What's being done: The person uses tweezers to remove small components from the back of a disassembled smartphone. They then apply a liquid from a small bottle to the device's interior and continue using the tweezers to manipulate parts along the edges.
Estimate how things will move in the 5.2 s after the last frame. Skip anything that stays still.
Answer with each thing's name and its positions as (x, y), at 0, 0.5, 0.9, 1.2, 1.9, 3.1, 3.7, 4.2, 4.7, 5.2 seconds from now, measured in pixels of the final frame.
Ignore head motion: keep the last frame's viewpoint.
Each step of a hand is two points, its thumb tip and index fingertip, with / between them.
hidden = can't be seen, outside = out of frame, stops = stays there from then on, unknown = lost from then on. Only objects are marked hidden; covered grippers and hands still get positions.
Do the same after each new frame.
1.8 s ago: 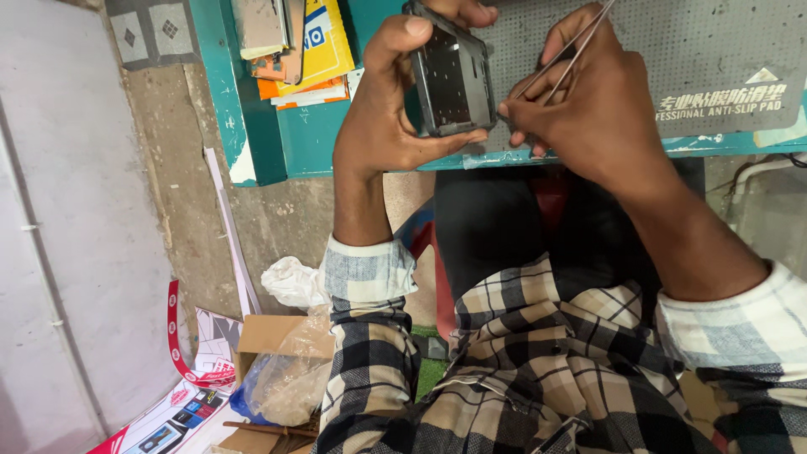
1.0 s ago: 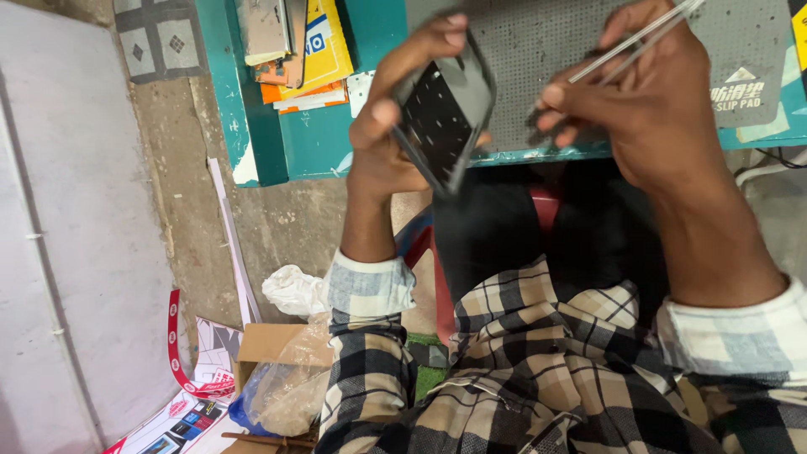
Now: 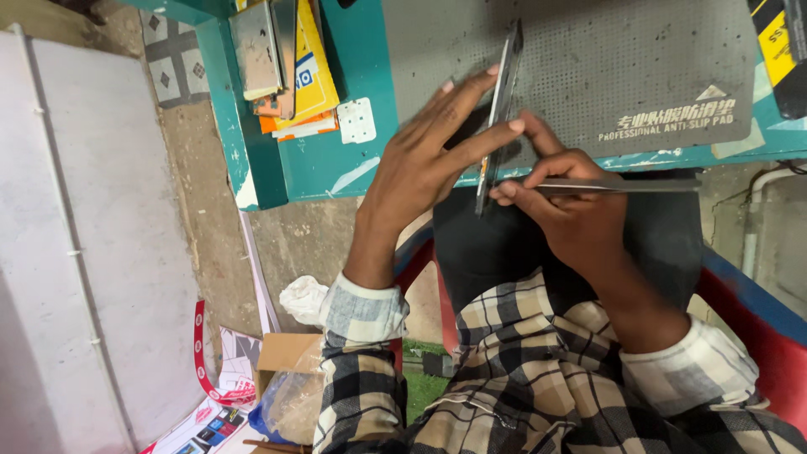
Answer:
disassembled smartphone frame: (499, 116) (496, 101) (460, 108) (462, 110) (458, 114) (455, 111) (455, 112) (461, 108) stops
metal tweezers: (600, 187) (569, 112) (521, 113) (593, 55) outside outside outside outside outside outside
left hand: (483, 146)/(519, 122) (475, 222)/(456, 51) (471, 235)/(454, 29) (490, 218)/(442, 38) (490, 214)/(435, 43) (487, 215)/(433, 38) (489, 215)/(433, 38) (494, 211)/(438, 35) (498, 209)/(442, 33) (500, 207)/(440, 33)
right hand: (511, 183)/(529, 181) (495, 150)/(517, 147) (476, 163)/(497, 151) (520, 107)/(527, 77) (476, 4)/outside (473, 9)/outside (473, 14)/(483, 12) (469, 17)/(481, 20) (472, 18)/(484, 21) (473, 19)/(483, 28)

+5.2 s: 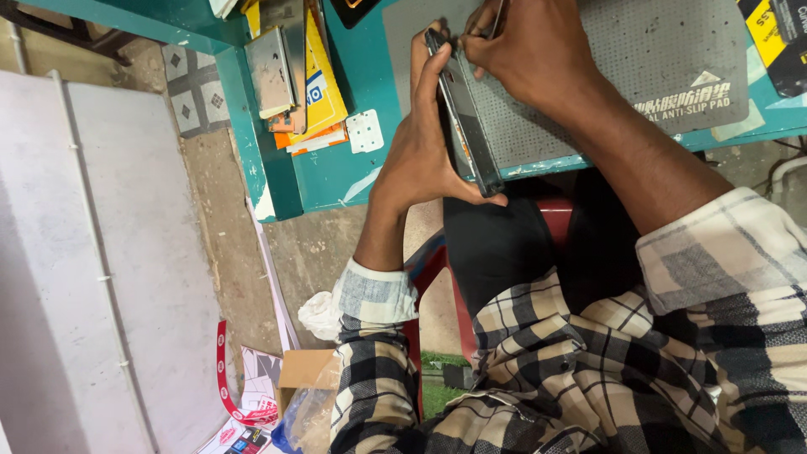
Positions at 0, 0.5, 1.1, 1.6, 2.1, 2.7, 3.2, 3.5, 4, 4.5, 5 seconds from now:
metal tweezers: (494, 16) (494, 21) (496, 23) (497, 27) (498, 26) (501, 28) (506, 34) (512, 40) (517, 39) (523, 39) (526, 44)
right hand: (469, 36)/(479, 44) (468, 40)/(479, 45) (469, 38)/(477, 45) (474, 38)/(479, 41) (473, 39)/(479, 40) (473, 43)/(481, 44) (476, 55)/(490, 40) (482, 65)/(501, 36) (486, 67)/(508, 38) (486, 65)/(511, 37) (491, 70)/(516, 45)

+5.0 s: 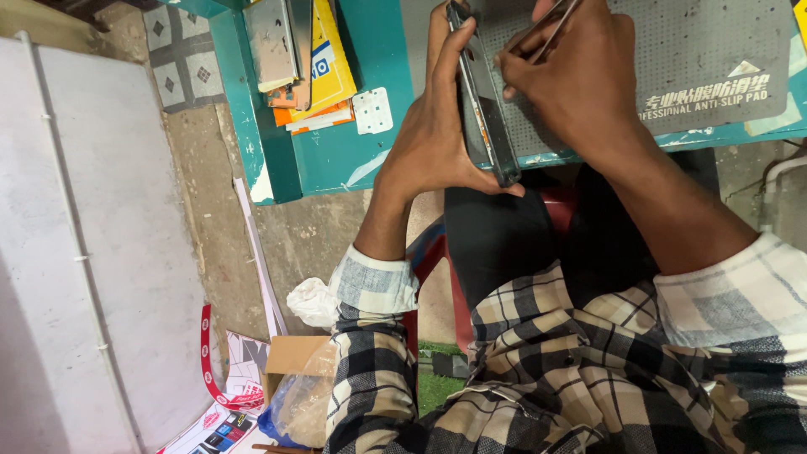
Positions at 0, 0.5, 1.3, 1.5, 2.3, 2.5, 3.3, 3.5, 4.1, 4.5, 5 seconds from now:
disassembled smartphone frame: (483, 95) (482, 94) (484, 95) (484, 94) (469, 61) (470, 64) (465, 64) (460, 66) (462, 67) (467, 65) (459, 62)
metal tweezers: (550, 25) (559, 40) (594, 100) (595, 100) (568, 53) (579, 71) (573, 57) (548, 38) (579, 74) (577, 66) (573, 67)
left hand: (522, 197)/(462, 28) (519, 197)/(462, 29) (521, 195)/(460, 29) (523, 194)/(461, 27) (506, 152)/outside (505, 155)/outside (504, 157)/outside (505, 156)/outside (500, 158)/outside (500, 154)/outside (505, 164)/outside
right hand: (510, 52)/(539, 25) (511, 72)/(545, 44) (526, 134)/(564, 107) (527, 135)/(564, 107) (515, 100)/(546, 65) (517, 115)/(553, 79) (513, 100)/(543, 65) (498, 79)/(528, 43) (512, 117)/(547, 88) (520, 112)/(550, 82) (517, 124)/(543, 89)

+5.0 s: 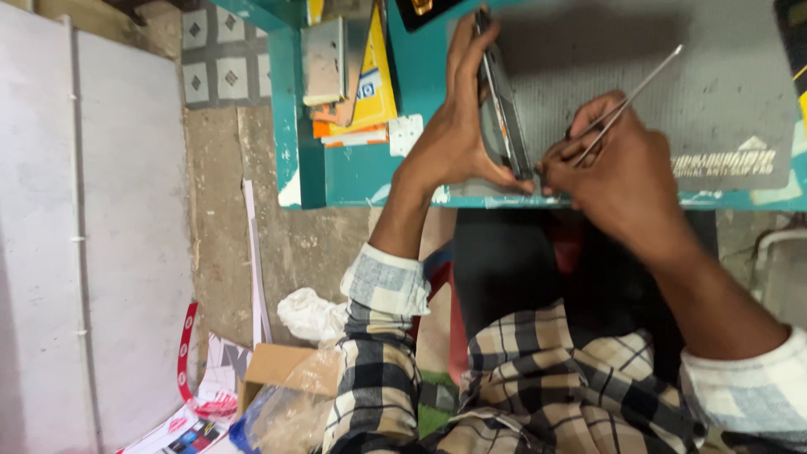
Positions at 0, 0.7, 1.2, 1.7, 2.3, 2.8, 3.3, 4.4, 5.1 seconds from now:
metal tweezers: (608, 117) (607, 40) outside outside outside outside (561, 0) (555, 7) (553, 10)
right hand: (549, 162)/(577, 133) (548, 76)/(579, 49) (521, 6)/outside (510, 7)/outside (517, 11)/outside (514, 23)/(527, 4) (517, 25)/(522, 31) stops

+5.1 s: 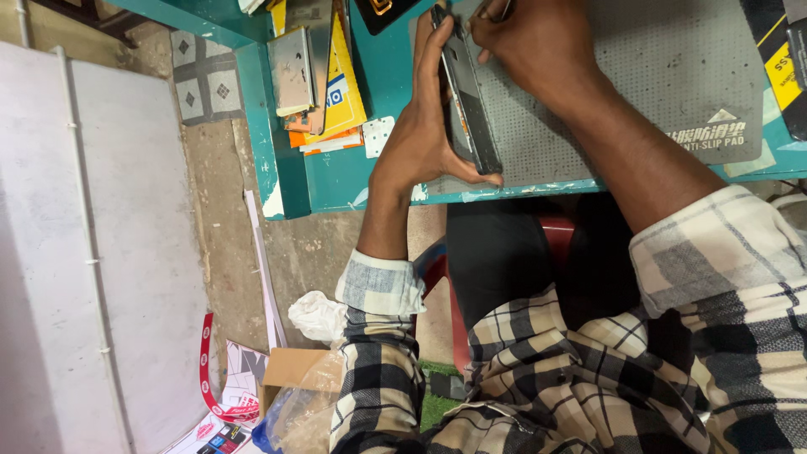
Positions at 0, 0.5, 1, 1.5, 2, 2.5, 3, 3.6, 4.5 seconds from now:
disassembled smartphone frame: (467, 92) (466, 90) (465, 94) (467, 92) (454, 95) (421, 126) (424, 131) (462, 167) (464, 227)
metal tweezers: (503, 10) (504, 8) (509, 21) (521, 51) (580, 55) (533, 99) stops
green Colgate toothbrush: hidden hidden hidden hidden hidden hidden (666, 172) (524, 99) outside
left hand: (503, 192)/(445, 21) (499, 191)/(445, 25) (500, 192)/(445, 25) (503, 194)/(445, 23) (493, 196)/(418, 21) (475, 248)/(354, 54) (494, 253)/(347, 55) (512, 293)/(395, 100) (446, 338)/(417, 143)
right hand: (479, 21)/(483, 27) (479, 26)/(486, 31) (478, 44)/(497, 16) (489, 76)/(511, 48) (548, 94)/(575, 45) (607, 29)/outside (595, 160)/(590, 110) (538, 151)/(518, 131) (608, 49)/(581, 22)

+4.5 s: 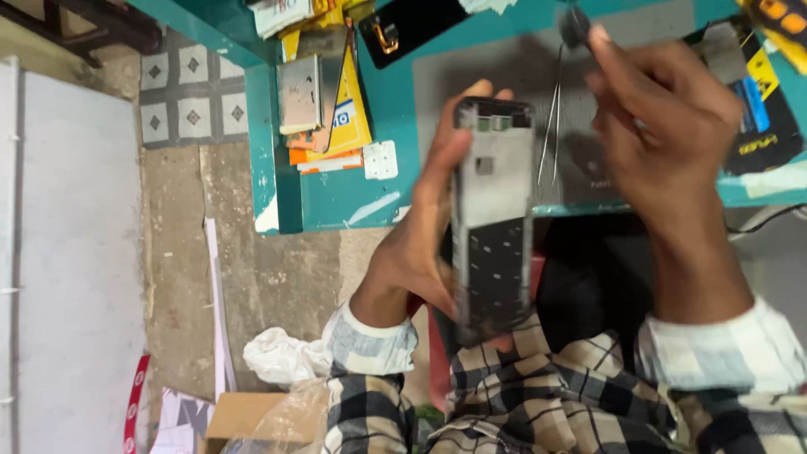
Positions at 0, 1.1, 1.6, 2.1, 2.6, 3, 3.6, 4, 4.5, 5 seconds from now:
disassembled smartphone frame: (493, 221) (488, 229) (474, 161) (464, 166) (482, 174) (483, 172) (476, 169) (474, 169) (465, 167) (460, 162)
green Colgate toothbrush: (584, 44) hidden hidden (722, 23) stops
dark bottle with needle tip: hidden hidden hidden hidden (557, 4) (551, 7) (547, 9) (548, 10) (544, 23) (541, 28)
left hand: (465, 334)/(463, 141) (467, 345)/(466, 133) (497, 281)/(434, 89) (505, 278)/(408, 95) (519, 287)/(438, 104) (509, 285)/(440, 99) (500, 289)/(433, 87) (497, 287)/(429, 88) (499, 286)/(416, 91) (499, 276)/(407, 88)
right hand: (597, 87)/(584, 61) (575, 138)/(556, 126) (687, 5)/outside unknown

